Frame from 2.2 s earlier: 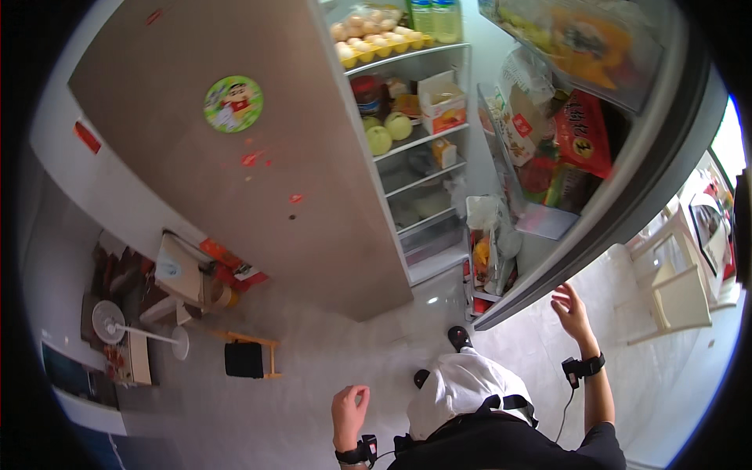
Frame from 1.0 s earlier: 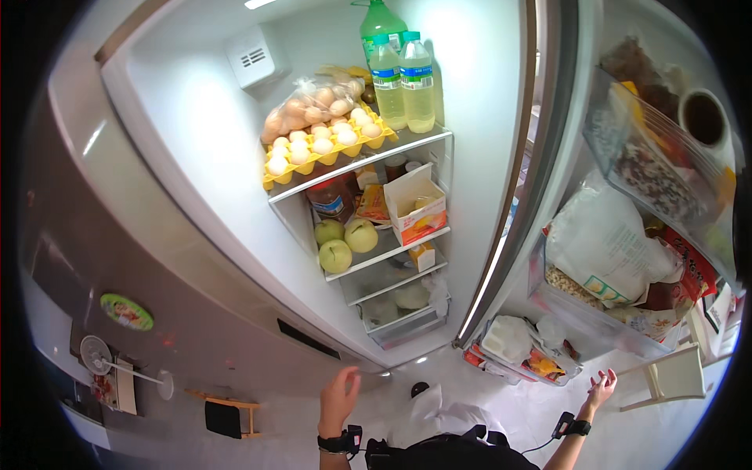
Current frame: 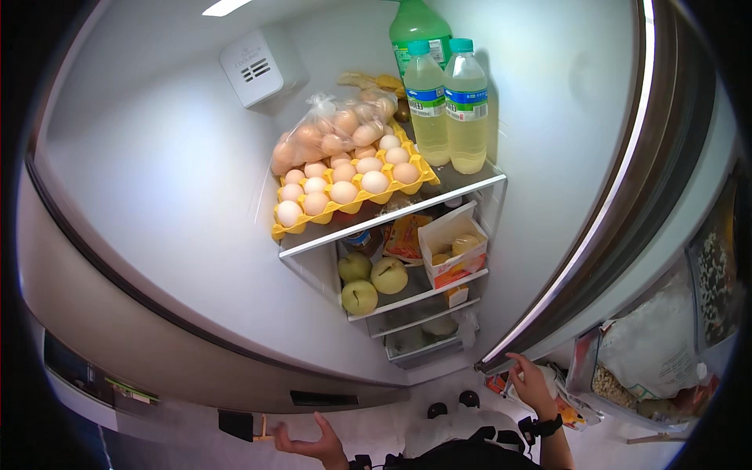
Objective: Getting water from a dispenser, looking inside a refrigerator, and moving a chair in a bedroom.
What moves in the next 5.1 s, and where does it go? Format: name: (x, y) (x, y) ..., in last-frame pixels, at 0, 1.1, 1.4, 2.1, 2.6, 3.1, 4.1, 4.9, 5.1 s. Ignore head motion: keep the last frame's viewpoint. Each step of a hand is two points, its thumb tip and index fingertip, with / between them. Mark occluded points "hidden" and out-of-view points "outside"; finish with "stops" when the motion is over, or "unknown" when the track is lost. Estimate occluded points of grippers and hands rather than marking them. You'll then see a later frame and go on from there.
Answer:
freezer door with round green sticker: (165, 358) (165, 358) (165, 358) (165, 358) (165, 358) (165, 358) (165, 358) (201, 370) (201, 366)
left hand: (314, 419)/(277, 423) (306, 407)/(263, 417) (306, 405)/(262, 415) (306, 402)/(261, 411) (307, 402)/(260, 412) (311, 401)/(262, 412) (308, 400)/(259, 412) (304, 401)/(261, 416) (300, 402)/(258, 415)
right hand: (512, 372)/(510, 357) (513, 360)/(502, 360) (505, 368)/(500, 365) (522, 379)/(514, 373) (524, 375)/(520, 365) (524, 367)/(521, 356) (522, 375)/(519, 369) (523, 367)/(518, 363) (526, 370)/(521, 367)

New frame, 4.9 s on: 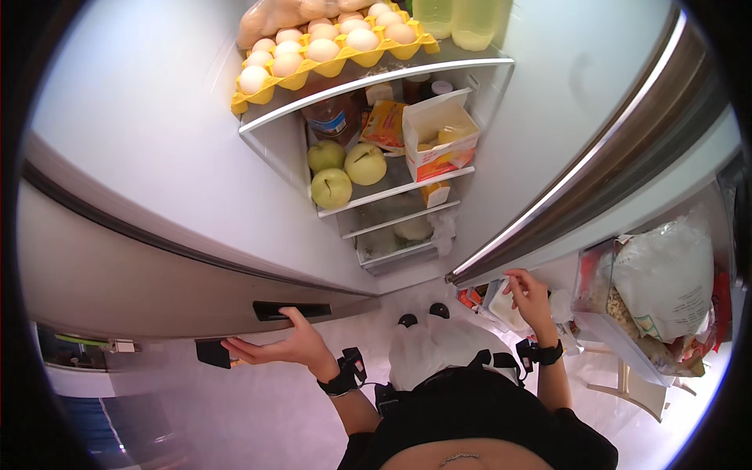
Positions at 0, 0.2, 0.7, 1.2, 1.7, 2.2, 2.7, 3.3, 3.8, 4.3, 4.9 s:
freezer door with round green sticker: (159, 294) (158, 288) (193, 363) (151, 380) (149, 365) (126, 373) stops
left hand: (275, 315)/(228, 340) (270, 317)/(224, 340) (275, 371)/(238, 389) (261, 447)/(245, 452) (219, 460)/(214, 448) (223, 448)/(229, 448) (248, 354)/(235, 331) (255, 344)/(231, 315) (254, 345)/(242, 322) (246, 339)/(244, 338) (243, 348)/(244, 354)
right hand: (512, 280)/(507, 276) (515, 285)/(509, 280) (501, 289)/(495, 285) (445, 304)/(439, 300) (399, 334)/(396, 329) (350, 302)/(353, 304) (350, 306)/(354, 306) (236, 354)/(216, 326) (255, 321)/(252, 312) (291, 332)/(290, 325) (287, 333)/(283, 328)

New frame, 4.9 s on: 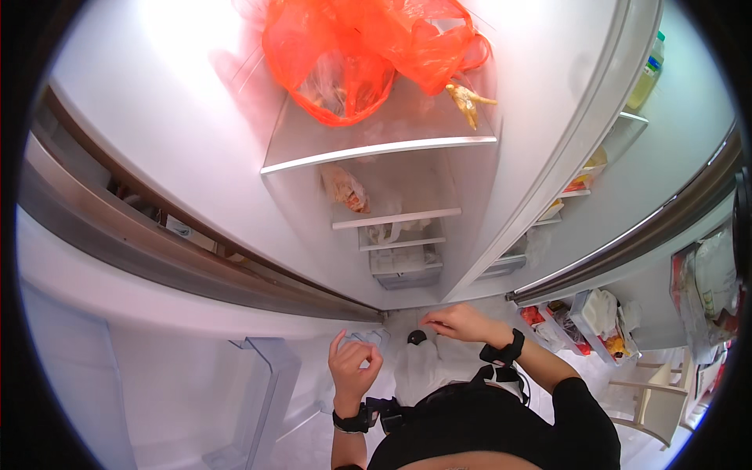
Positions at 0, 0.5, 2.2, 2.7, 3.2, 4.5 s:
refrigerator door with food-filled bins: (676, 288) (676, 288) (682, 298) (690, 299) (693, 285) (687, 260)
freezer door with round green sticker: (176, 382) (176, 382) (176, 382) (176, 382) (176, 382) (235, 417)
left hand: (374, 348)/(373, 356) (370, 347)/(373, 342) (277, 431)/(265, 425) (251, 455)/(223, 461) unknown
right hand: (432, 329)/(424, 324) (437, 321)/(430, 316) (638, 371)/(643, 362) (689, 364)/(698, 361) (698, 349)/(705, 344) (683, 364)/(686, 351)

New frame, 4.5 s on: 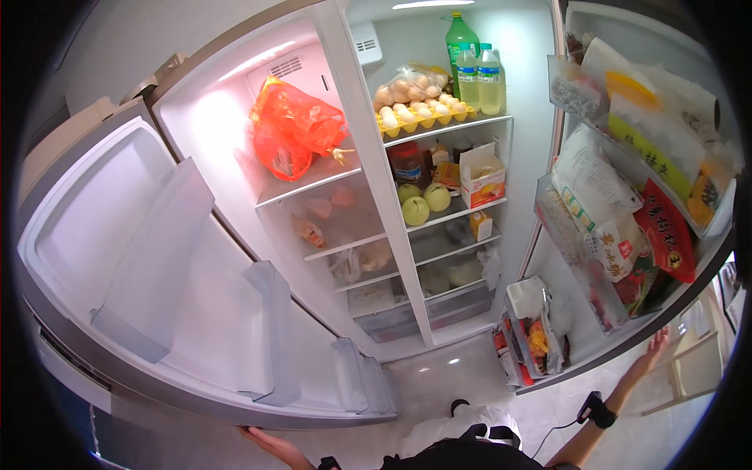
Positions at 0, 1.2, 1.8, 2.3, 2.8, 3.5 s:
refrigerator door with food-filled bins: (611, 223) (560, 213) (526, 299) hidden hidden hidden
freezer door with round green sticker: (206, 300) (362, 281) (362, 281) (362, 281) hidden hidden
left hand: (247, 432)/(234, 423) outside outside outside outside unknown
right hand: (663, 341)/(667, 328) (580, 316)/(574, 300) (402, 414)/(400, 418) outside (215, 426)/(218, 425) (228, 436)/(231, 433)

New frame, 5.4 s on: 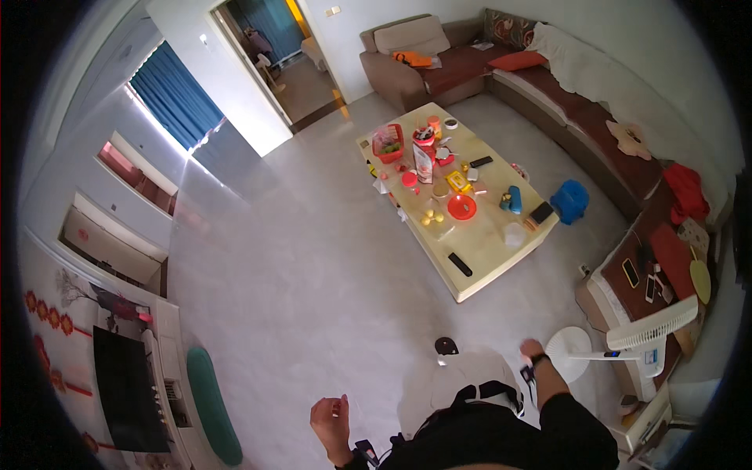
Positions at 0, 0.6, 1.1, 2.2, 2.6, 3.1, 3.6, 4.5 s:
red-wrapped sausage stick: hidden hidden hidden hidden hidden (387, 160) (377, 102) (341, 153)
left hand: (343, 406)/(340, 416) (280, 286)/(279, 288) (276, 220)/(275, 221) (291, 142)/(291, 145) (294, 134)/(293, 137) (291, 136)/(290, 138) (289, 129)/(288, 131) (234, 174)/(235, 177)
right hand: (521, 362)/(523, 361) (419, 239)/(423, 243) (398, 176)/(400, 176) (369, 153)/(373, 153) (374, 160)/(378, 160) (377, 156)/(379, 157) (374, 101)/(379, 102) (337, 157)/(340, 156)

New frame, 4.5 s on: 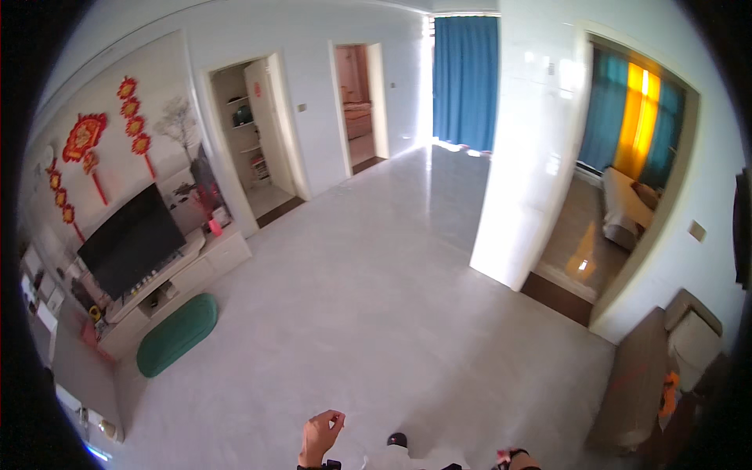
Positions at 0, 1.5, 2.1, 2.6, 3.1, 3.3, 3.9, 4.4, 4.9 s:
red-wrapped sausage stick: (503, 457) (449, 287) (389, 169) (427, 189) (368, 136) (367, 132) (353, 124) (338, 104) (339, 106)
left hand: (343, 419)/(341, 419) (333, 193)/(332, 196) (338, 159)/(338, 161) (340, 140)/(338, 144) (343, 127)/(341, 129) (344, 124)/(343, 126) (339, 114)/(338, 115) (338, 107)/(336, 107) (338, 106)/(338, 106)
right hand: (494, 456)/(499, 454) (443, 284)/(447, 289) (388, 169)/(391, 171) (420, 188)/(427, 192) (367, 136)/(369, 137) (365, 132)/(368, 133) (351, 123)/(352, 126) (337, 103)/(338, 106) (348, 100)/(347, 101)

